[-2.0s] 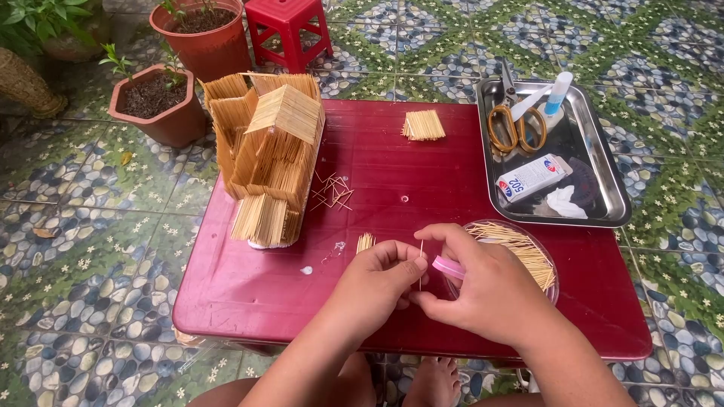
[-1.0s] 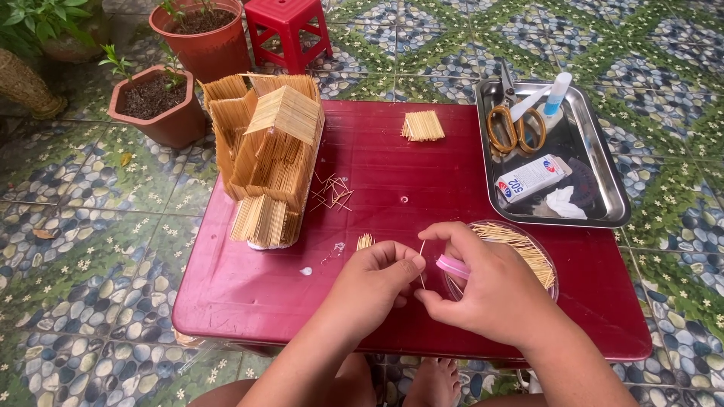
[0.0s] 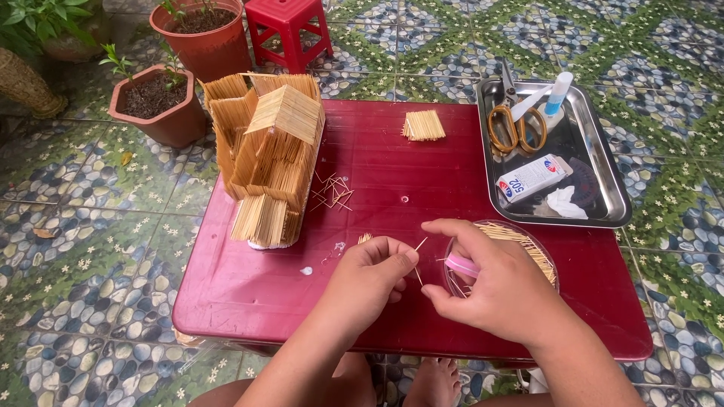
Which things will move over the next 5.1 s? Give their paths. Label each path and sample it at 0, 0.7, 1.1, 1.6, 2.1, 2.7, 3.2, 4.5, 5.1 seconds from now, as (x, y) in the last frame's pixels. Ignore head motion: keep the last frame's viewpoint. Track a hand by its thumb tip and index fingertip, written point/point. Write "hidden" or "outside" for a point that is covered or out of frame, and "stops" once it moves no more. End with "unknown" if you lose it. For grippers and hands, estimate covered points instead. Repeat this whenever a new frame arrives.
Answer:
small pink cutter: (462, 265) (465, 266) (471, 253) (478, 246) (497, 251) (494, 241) (465, 259) (458, 263) (450, 239)
wooden toothpick: (414, 259) (423, 261) (381, 216) hidden hidden hidden hidden hidden hidden
wooden toothpick: hidden hidden hidden hidden hidden (459, 237) (431, 252) (402, 238) (404, 232)
left hand: (409, 257)/(413, 264) (416, 267)/(418, 275) (378, 231)/(384, 236) (343, 212)/(350, 204) (370, 230)/(384, 216) (390, 237)/(403, 232) (423, 259)/(424, 260) (397, 234)/(407, 236) (402, 238)/(409, 242)
right hand: (435, 299)/(427, 228) (438, 267)/(433, 255) (447, 256)/(440, 228) (456, 251)/(447, 228) (484, 268)/(493, 258) (471, 248)/(469, 248) (442, 265)/(439, 263) (436, 271)/(436, 271) (443, 243)/(429, 247)

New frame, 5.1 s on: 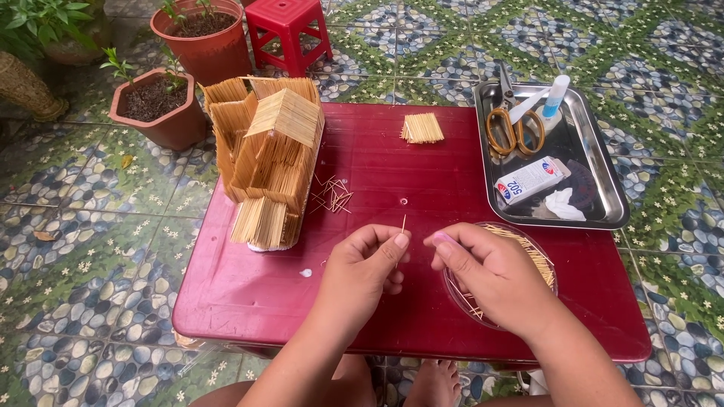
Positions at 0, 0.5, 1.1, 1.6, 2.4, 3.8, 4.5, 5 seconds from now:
small pink cutter: (448, 241) (454, 240) (442, 247) (442, 252) (441, 250) (443, 253) (445, 249) (441, 254)
wooden toothpick: (403, 234) (409, 242) (418, 249) (419, 250) (418, 252) (408, 251) (421, 255) (419, 256)
left hand: (401, 239)/(407, 243) (411, 250)/(410, 245) (419, 260)/(416, 252) (422, 260)/(419, 255) (420, 262)/(416, 258) (415, 263)/(413, 263) (421, 271)/(419, 266) (419, 268)/(418, 270)
right hand: (442, 245)/(427, 248) (444, 245)/(435, 244) (431, 254)/(425, 246) (430, 258)/(427, 254) (429, 256)/(429, 254) (425, 263)/(424, 260) (429, 258)/(432, 258) (427, 262)/(431, 264)

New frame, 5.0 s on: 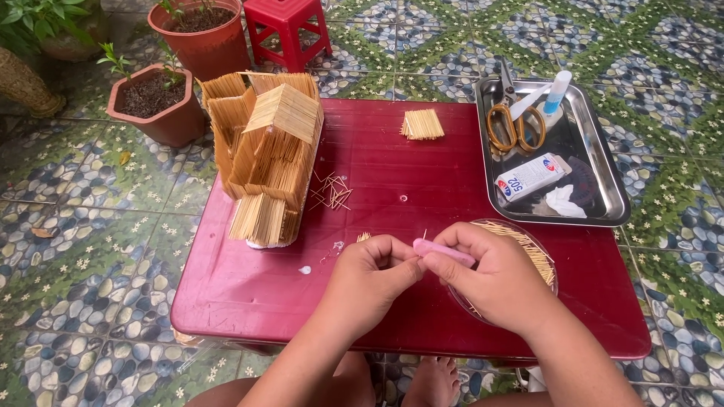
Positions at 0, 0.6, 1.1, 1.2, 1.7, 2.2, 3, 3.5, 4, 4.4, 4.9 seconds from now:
small pink cutter: (442, 252) (448, 245) (456, 240) (444, 252) (466, 226) (450, 257) stops
right hand: (429, 261)/(432, 263) (435, 253)/(435, 254) (442, 247)/(439, 247) (431, 262)/(431, 262) (459, 230)/(454, 233) (422, 297)/(425, 236) stops

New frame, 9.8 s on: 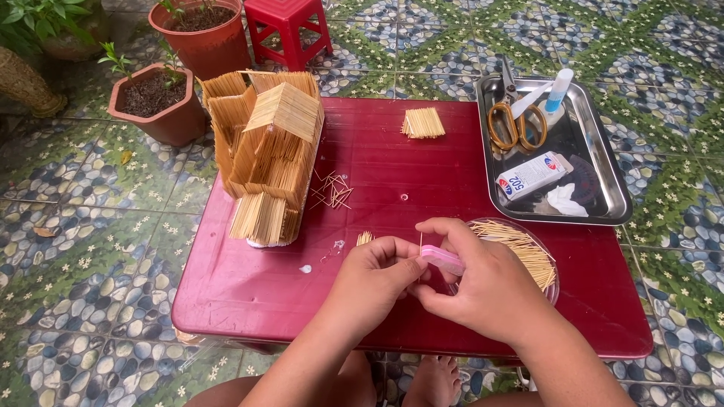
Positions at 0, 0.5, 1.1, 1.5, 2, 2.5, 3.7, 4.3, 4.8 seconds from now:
wooden toothpick: (421, 257) (419, 256) (420, 256) (420, 255) (419, 255) (419, 255) (421, 255) (418, 255) (388, 236)
left hand: (418, 263)/(425, 263) (419, 264)/(424, 262) (419, 264)/(427, 261) (417, 264)/(427, 259) (415, 262)/(426, 261) (420, 265)/(424, 262) (422, 267)/(423, 261) (419, 262)/(422, 262) (387, 256)/(386, 250)

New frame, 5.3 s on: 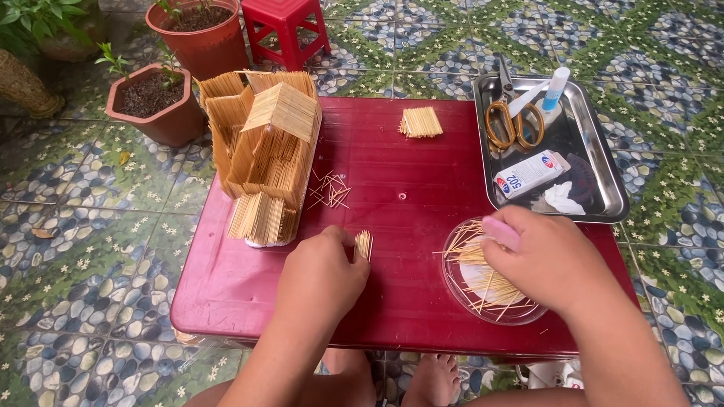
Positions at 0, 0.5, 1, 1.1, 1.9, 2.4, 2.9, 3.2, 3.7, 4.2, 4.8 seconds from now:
small pink cutter: (501, 232) (496, 247) (496, 243) (496, 243) (469, 237) (474, 232) (431, 242) (448, 227) (439, 232) (448, 224) (461, 214)
left hand: (357, 257)/(345, 254) (360, 259)/(350, 253) (361, 253)/(353, 243) (363, 252)/(357, 243) (430, 264)/(432, 245) (424, 267)/(428, 258) (415, 258)/(418, 255) (418, 263)/(422, 260) (417, 261)/(421, 266) stops
right hand: (494, 248)/(496, 233) (492, 261)/(494, 250) (488, 250)/(493, 254) (489, 247)/(493, 253) (437, 248)/(429, 243) (443, 245)/(436, 241) (435, 241)/(429, 258) (445, 226)/(444, 238) (436, 232)/(436, 244) (447, 222)/(445, 234) (463, 217)/(458, 223)

